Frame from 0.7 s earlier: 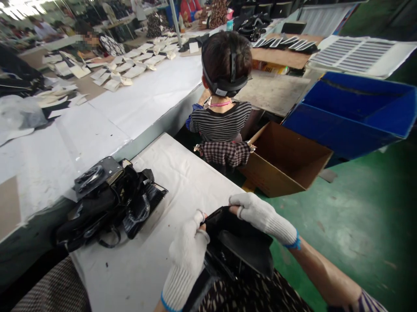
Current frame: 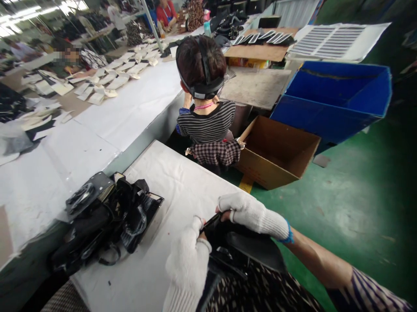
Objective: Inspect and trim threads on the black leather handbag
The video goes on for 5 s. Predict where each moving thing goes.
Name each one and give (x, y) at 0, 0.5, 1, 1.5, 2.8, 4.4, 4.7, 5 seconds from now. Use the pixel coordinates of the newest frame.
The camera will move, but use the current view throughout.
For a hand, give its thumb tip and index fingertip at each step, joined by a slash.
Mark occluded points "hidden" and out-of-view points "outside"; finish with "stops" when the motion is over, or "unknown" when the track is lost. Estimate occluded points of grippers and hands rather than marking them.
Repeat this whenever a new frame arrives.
black leather handbag: (238, 248) (240, 249) (242, 255) (243, 257) (238, 267) (217, 247) (213, 257) (216, 254)
left hand: (207, 232)/(200, 224) (199, 236)/(202, 220) (206, 234)/(198, 226) (208, 235)/(201, 226) (200, 224)/(196, 208) unknown
right hand: (225, 217)/(219, 219) (224, 215)/(222, 220) (217, 225)/(209, 226) (214, 226)/(211, 230) (209, 218)/(215, 228) (229, 207)/(233, 213) (224, 220)/(226, 227) (229, 221)/(230, 227)

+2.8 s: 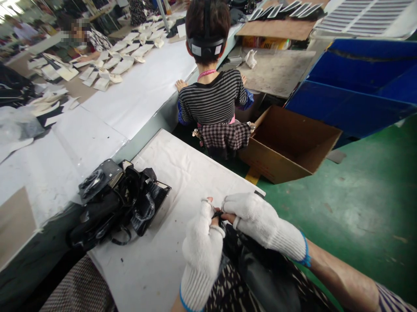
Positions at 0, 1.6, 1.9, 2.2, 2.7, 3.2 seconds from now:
black leather handbag: (254, 264) (230, 241) (227, 252) (230, 249) (236, 248) (236, 247)
right hand: (223, 212)/(228, 222) (243, 201)/(247, 208) (238, 215)/(239, 221) (242, 215)/(242, 222) (244, 215)/(245, 222) (243, 215)/(241, 219)

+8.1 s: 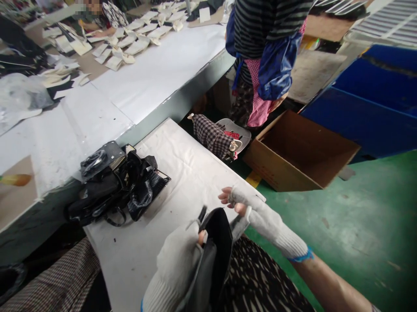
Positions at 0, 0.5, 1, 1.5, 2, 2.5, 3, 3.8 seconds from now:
black leather handbag: (214, 256) (211, 250) (214, 248) (215, 250) (212, 253) (202, 263) (217, 263) (212, 272)
right hand: (233, 209)/(223, 197) (223, 229)/(225, 223) (220, 214)/(225, 227) (217, 213)/(219, 218) (212, 210)/(217, 224) (194, 227)/(202, 238) (209, 222)/(203, 222) (191, 239)/(197, 243)

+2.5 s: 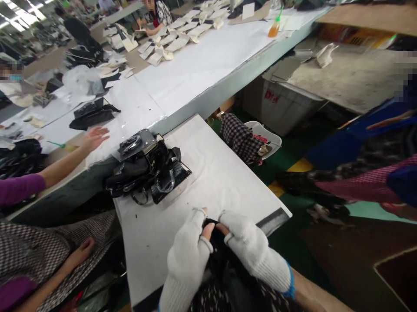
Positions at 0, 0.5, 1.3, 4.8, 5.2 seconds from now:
black leather handbag: (225, 258) (242, 263) (237, 271) hidden (174, 265)
left hand: (207, 225)/(202, 212) (199, 225)/(199, 242) (197, 228)/(199, 245) unknown
right hand: (220, 222)/(226, 235) (236, 220)/(227, 219) (216, 232)/(221, 238) unknown

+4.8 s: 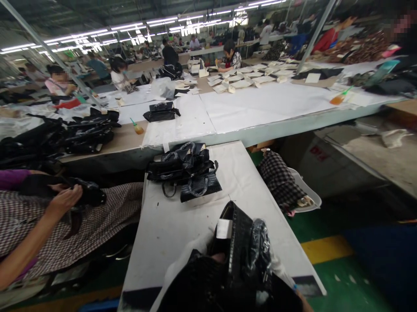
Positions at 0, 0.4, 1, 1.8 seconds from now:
black leather handbag: hidden (220, 260) (211, 257) (233, 273)

